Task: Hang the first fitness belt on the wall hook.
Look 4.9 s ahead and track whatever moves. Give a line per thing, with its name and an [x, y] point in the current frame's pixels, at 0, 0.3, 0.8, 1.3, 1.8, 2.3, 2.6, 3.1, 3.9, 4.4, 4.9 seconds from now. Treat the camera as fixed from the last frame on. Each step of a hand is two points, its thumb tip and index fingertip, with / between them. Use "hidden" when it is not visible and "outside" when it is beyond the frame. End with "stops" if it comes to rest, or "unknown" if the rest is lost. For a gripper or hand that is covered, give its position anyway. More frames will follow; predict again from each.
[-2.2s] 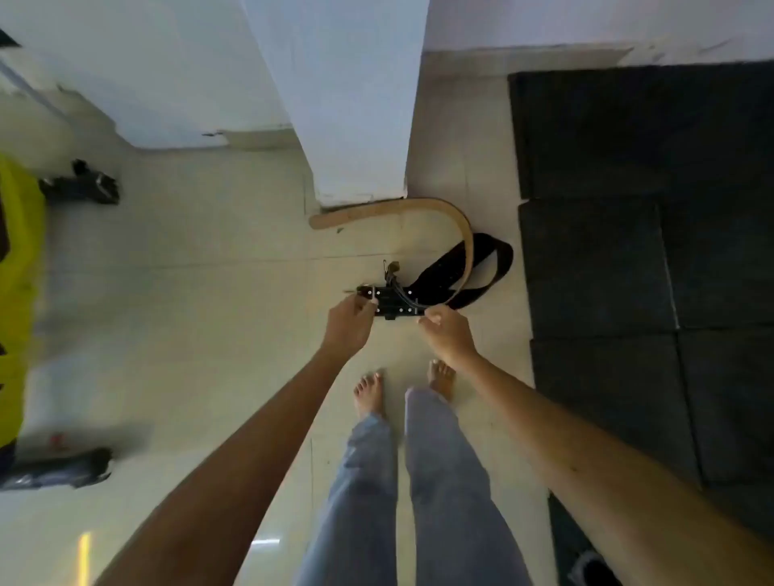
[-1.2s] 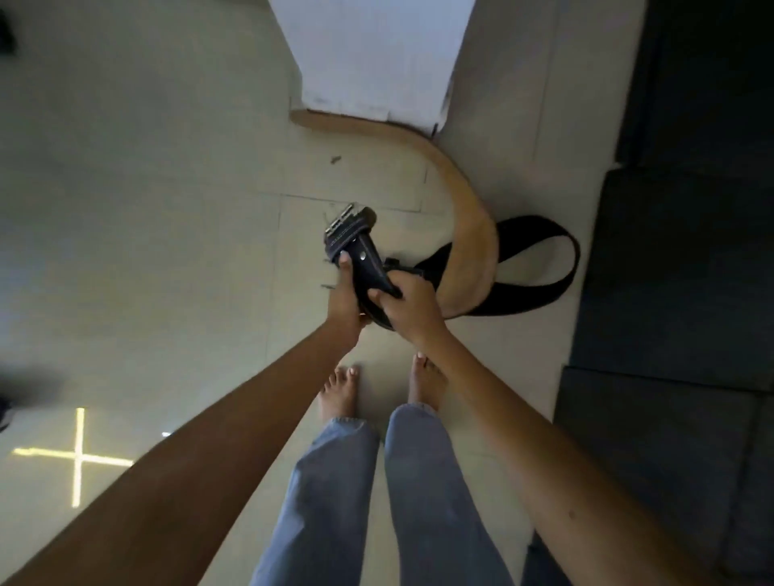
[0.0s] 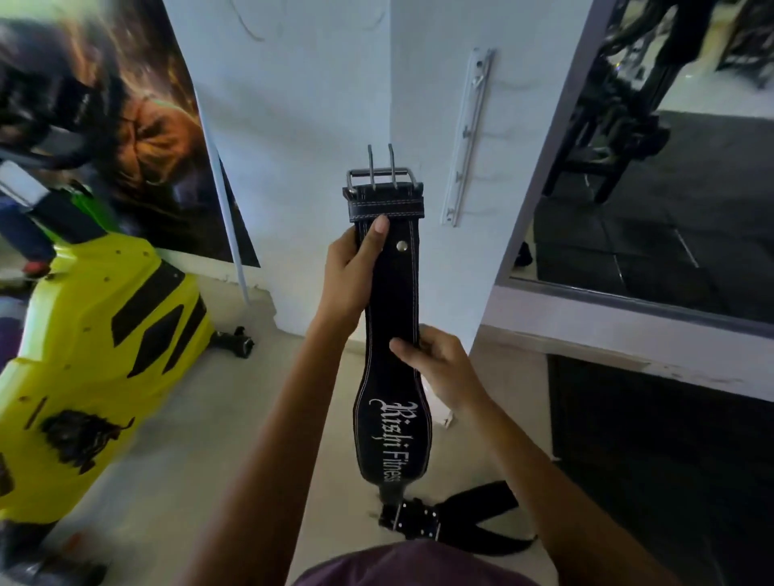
black Rishi Fitness leather belt: [393, 405] [409, 379] [395, 384] [399, 404] [447, 399] [472, 400] [466, 363] [449, 185] outside [485, 38] [486, 9]
left hand: [385, 220]/[398, 234] [399, 212]/[414, 214] [395, 212]/[408, 222] [401, 390]/[403, 372] [425, 248]/[429, 240] [456, 378]/[457, 372] [456, 236]/[444, 203] [444, 88]/[425, 37] outside outside [487, 57]/[493, 62]
right hand: [391, 344]/[390, 344] [423, 217]/[421, 228] [411, 292]/[413, 302] [418, 222]/[415, 234] [463, 253]/[455, 253] [491, 273]/[483, 267] [479, 231]/[479, 225] [462, 92]/[497, 49] outside outside [500, 45]/[499, 42]

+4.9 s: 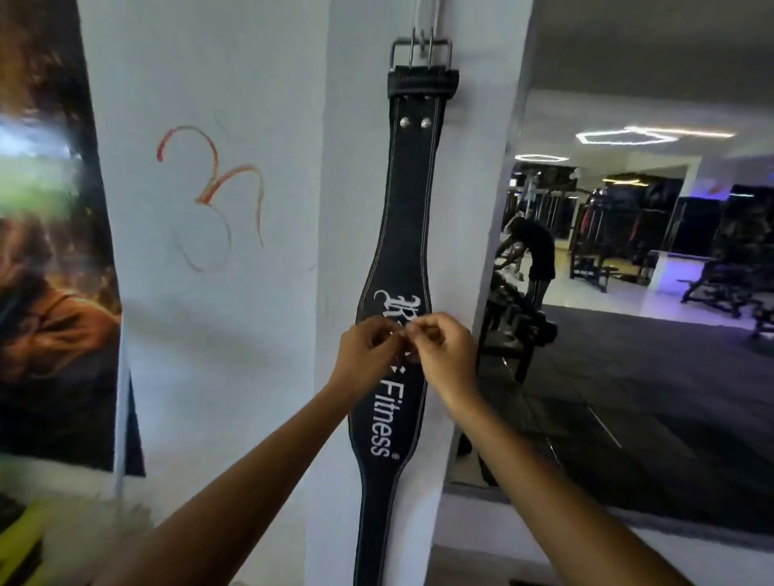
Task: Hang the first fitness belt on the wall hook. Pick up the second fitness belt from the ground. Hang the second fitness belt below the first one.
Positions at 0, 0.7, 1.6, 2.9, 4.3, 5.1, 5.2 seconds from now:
left hand: [400, 337]/[406, 340] outside outside outside outside outside outside
right hand: [410, 327]/[408, 328] outside outside outside outside outside outside

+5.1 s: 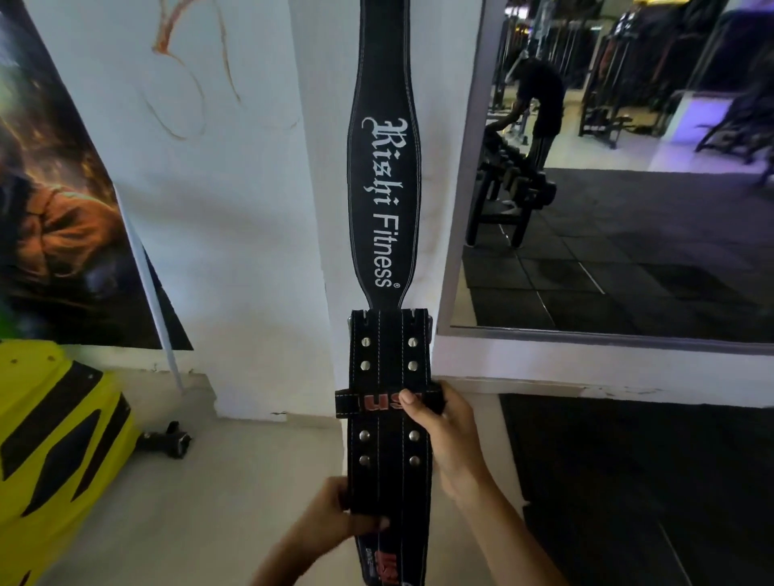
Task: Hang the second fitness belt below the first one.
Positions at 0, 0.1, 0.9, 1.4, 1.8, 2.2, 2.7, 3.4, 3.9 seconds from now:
black USI belt with red logo: [389, 465] [394, 460] [404, 459] [401, 493] [395, 471] [389, 432] [393, 202] [378, 30] [387, 44]
left hand: [389, 528]/[389, 505] [391, 488]/[391, 463] [398, 522]/[407, 486] [387, 390]/[394, 388] [385, 340]/[391, 353] [374, 296]/[380, 304] outside outside outside
right hand: [401, 394]/[404, 397] [403, 402]/[405, 400] [406, 416]/[415, 409] [411, 386]/[406, 381] [412, 343]/[413, 352] [403, 299]/[407, 301] outside outside outside

